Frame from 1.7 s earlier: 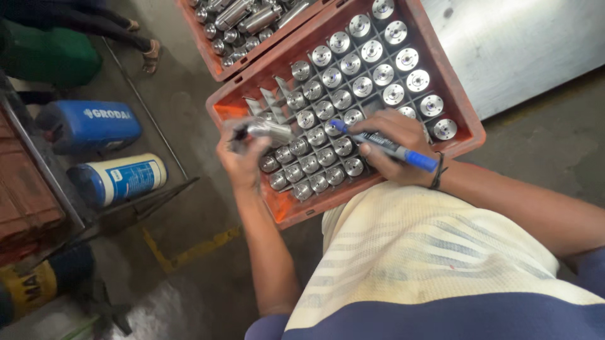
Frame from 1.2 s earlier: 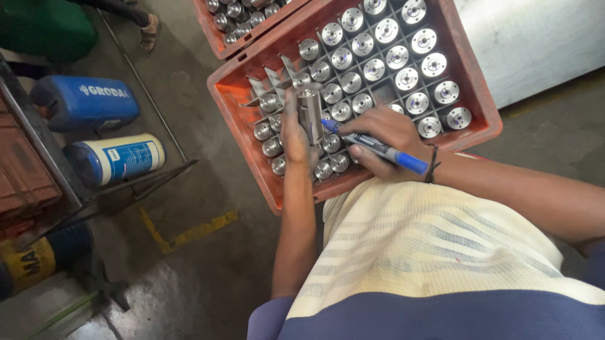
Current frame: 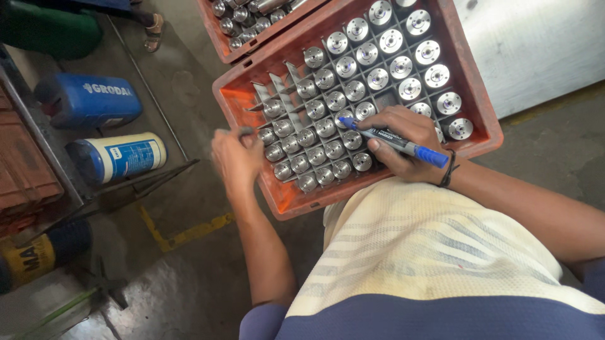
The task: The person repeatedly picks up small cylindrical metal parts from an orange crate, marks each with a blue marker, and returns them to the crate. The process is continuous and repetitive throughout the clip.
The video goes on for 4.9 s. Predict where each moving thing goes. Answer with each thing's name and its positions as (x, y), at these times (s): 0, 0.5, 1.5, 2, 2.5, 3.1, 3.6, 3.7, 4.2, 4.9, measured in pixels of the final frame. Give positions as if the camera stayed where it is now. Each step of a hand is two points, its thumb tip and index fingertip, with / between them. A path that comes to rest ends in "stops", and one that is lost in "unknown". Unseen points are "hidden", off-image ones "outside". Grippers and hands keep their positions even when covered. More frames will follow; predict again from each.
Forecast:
blue marker: (393, 142) (414, 134) (456, 147) (458, 142) (455, 142) (456, 143) (454, 140) (456, 139) (506, 133) (494, 130)
steel cylinder part: (273, 109) (269, 113) (299, 117) stops
steel cylinder part: (267, 136) (264, 135) (260, 133) (290, 98) stops
steel cylinder part: (274, 153) (274, 153) (274, 153) (274, 152) (274, 101) (296, 68) stops
steel cylinder part: (283, 171) (283, 171) (283, 171) (283, 171) (283, 171) (284, 171) (274, 89) (278, 74) stops
steel cylinder part: (283, 127) (283, 127) (283, 127) (283, 127) (283, 127) (283, 127) (283, 127) (283, 127) (280, 130) (386, 98)
left hand: (257, 138)/(247, 130) (281, 117)/(264, 104) (270, 144)/(254, 129) (277, 144)/(266, 132) (272, 112)/(256, 105) (287, 178)/(274, 171) (281, 97)/(264, 89) (283, 82)/(263, 68) (287, 129)/(279, 120) (378, 106)/(364, 94)
right hand: (372, 142)/(364, 126) (386, 128)/(381, 112) (429, 135)/(426, 123) (432, 133)/(428, 121) (428, 133)/(427, 121) (431, 132)/(430, 120) (428, 130)/(427, 118) (430, 128)/(429, 116) (488, 118)/(484, 110) (475, 117)/(473, 106)

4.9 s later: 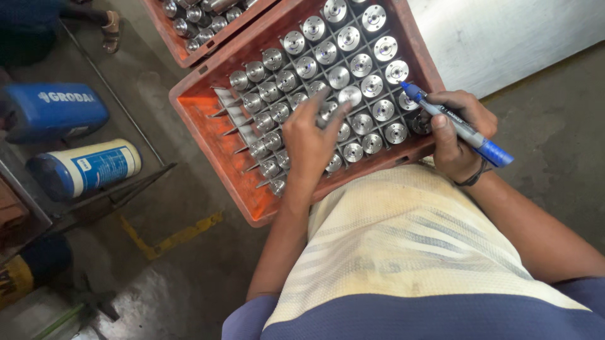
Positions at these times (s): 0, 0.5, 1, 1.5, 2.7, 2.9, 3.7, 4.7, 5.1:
blue marker: (456, 124) (457, 122) (406, 141) (366, 165) (402, 127) (398, 129) (375, 155) (372, 163) (374, 158)
steel cylinder part: (259, 149) (251, 145) (242, 149) (290, 135) hidden hidden hidden hidden hidden
steel cylinder part: (280, 111) (280, 111) (280, 111) (280, 111) (280, 111) (277, 108) (302, 125) hidden hidden
steel cylinder part: (299, 101) (299, 101) (299, 101) (299, 101) (299, 101) (299, 101) hidden (291, 107) (308, 117)
left hand: (343, 105)/(328, 93) (257, 139)/(250, 132) (235, 162)/(236, 129) (254, 123)/(281, 106) (280, 104)/(261, 100) (286, 114)/(262, 111) (292, 106)/(298, 98) (270, 93)/(287, 79) (302, 99)/(301, 88)
right hand: (437, 112)/(435, 101) (432, 111)/(427, 100) (377, 142)/(369, 130) (338, 169)/(327, 158) (374, 126)/(366, 113) (372, 129)/(365, 115) (352, 157)/(343, 142) stops

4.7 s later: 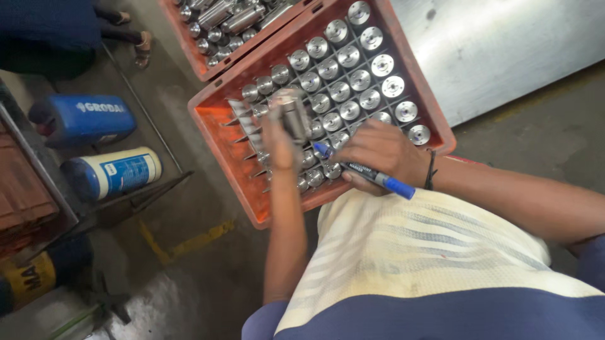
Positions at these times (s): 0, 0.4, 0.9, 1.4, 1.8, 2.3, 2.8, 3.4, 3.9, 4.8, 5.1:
blue marker: (365, 170) (367, 165) (386, 141) (411, 138) (402, 136) (376, 161) (384, 157) (403, 134) (404, 132) (363, 164) (376, 148)
steel cylinder part: (294, 118) (311, 128) (245, 73) hidden hidden hidden hidden hidden hidden hidden hidden
steel cylinder part: (320, 103) (320, 103) (320, 103) (320, 103) (319, 102) (323, 111) (320, 119) hidden hidden hidden hidden
steel cylinder part: (290, 92) (290, 92) (290, 92) (290, 92) (290, 92) (290, 92) (290, 92) (290, 92) (290, 92) (312, 121) (298, 122)
left hand: (275, 105)/(291, 93) (305, 111)/(305, 101) (208, 92)/(228, 69) (303, 104)/(289, 102) (331, 110)/(306, 105) (302, 95)/(324, 91) (312, 100)/(326, 97) (233, 92)/(224, 64) (301, 105)/(273, 94) (304, 104)/(310, 99) (282, 107)/(307, 103)
right hand: (350, 167)/(341, 153) (350, 165)/(341, 150) (360, 142)/(357, 127) (385, 136)/(380, 122) (379, 136)/(374, 122) (356, 161)/(349, 147) (363, 155)/(357, 140) (382, 131)/(377, 116) (380, 130)/(376, 114) (347, 161)/(339, 147) (352, 150)/(345, 134)

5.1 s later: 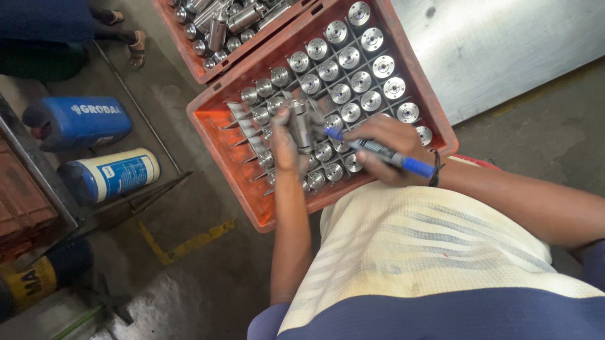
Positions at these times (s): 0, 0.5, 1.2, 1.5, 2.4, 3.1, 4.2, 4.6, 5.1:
blue marker: (381, 152) (387, 137) (366, 164) (368, 161) (385, 138) (388, 147) (417, 126) (413, 135) (382, 146)
steel cylinder part: (280, 76) (280, 76) (290, 110) (309, 114) hidden hidden hidden hidden hidden
steel cylinder part: (310, 83) (310, 83) (310, 83) (310, 83) (310, 83) (327, 113) hidden hidden hidden
steel cylinder part: (340, 93) (340, 93) (340, 93) (340, 93) (340, 93) (340, 93) (340, 93) (316, 90) (324, 111)
left hand: (285, 110)/(310, 106) (221, 76)/(225, 60) (270, 94)/(289, 83) (286, 99)/(308, 90) (323, 90)/(296, 77) (314, 93)/(322, 82) (302, 72)/(291, 80) (321, 100)/(312, 74) (310, 93)/(319, 84)
right hand: (357, 154)/(350, 139) (363, 139)/(358, 123) (351, 160)/(342, 145) (348, 158)/(340, 145) (363, 138)/(358, 122) (361, 154)/(352, 141) (394, 123)/(389, 107) (387, 133)/(381, 117) (361, 156)/(352, 143)

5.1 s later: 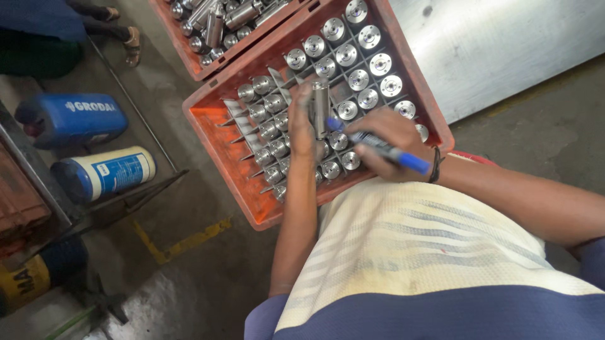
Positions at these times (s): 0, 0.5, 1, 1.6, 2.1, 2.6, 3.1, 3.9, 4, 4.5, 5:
blue marker: (379, 145) (381, 143) (393, 132) (395, 130) (397, 127) (398, 124) (403, 117) (431, 81) (429, 84) (406, 104) (368, 140)
steel cylinder part: (320, 110) (281, 95) (269, 105) (278, 123) (274, 98) hidden hidden hidden hidden hidden hidden
steel cylinder part: (296, 59) (296, 59) (296, 59) (296, 59) (296, 59) (296, 59) (296, 59) (296, 59) (296, 59) (295, 56) (320, 102)
left hand: (307, 92)/(316, 82) (288, 103)/(270, 90) (253, 109)/(259, 102) (258, 114)/(293, 125) (291, 104)/(276, 97) (223, 46)/(193, 31) (280, 71)/(275, 67) (231, 93)/(226, 91) (249, 92)/(243, 90) (313, 61)/(287, 55) (300, 89)/(311, 73)
right hand: (357, 155)/(349, 142) (359, 143)/(354, 129) (371, 132)/(366, 115) (372, 129)/(368, 112) (375, 125)/(371, 109) (373, 123)/(369, 107) (381, 115)/(377, 100) (412, 73)/(407, 61) (409, 78)/(405, 66) (386, 101)/(382, 89) (348, 145)/(340, 129)

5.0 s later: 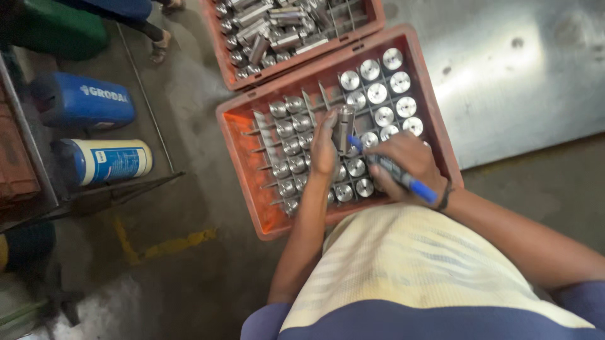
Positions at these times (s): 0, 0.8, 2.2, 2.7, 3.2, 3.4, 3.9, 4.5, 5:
blue marker: (392, 169) (415, 164) (391, 183) (406, 166) (424, 157) (418, 155) (425, 155) (431, 148) (386, 170)
steel cylinder part: (345, 129) (315, 121) hidden hidden hidden hidden hidden hidden hidden
steel cylinder part: (355, 99) (355, 99) (343, 137) (333, 112) (338, 110) (338, 110) (338, 110) (338, 110) hidden
steel cylinder part: (350, 80) (350, 80) (350, 80) (350, 80) (350, 80) (350, 80) (350, 80) (311, 95) (335, 134)
left hand: (329, 115)/(340, 103) (318, 128)/(304, 111) (339, 118)/(342, 113) (337, 125)/(325, 103) (326, 99)/(312, 89) (235, 31)/(248, 25) (296, 108)/(287, 102) (286, 97)/(299, 75) (310, 122)/(324, 109)
right hand: (372, 170)/(369, 155) (395, 161)/(392, 146) (377, 180)/(372, 165) (387, 163)/(384, 148) (402, 150)/(399, 136) (398, 152)/(394, 138) (405, 148)/(402, 137) (409, 139)/(406, 128) (367, 174)/(359, 161)

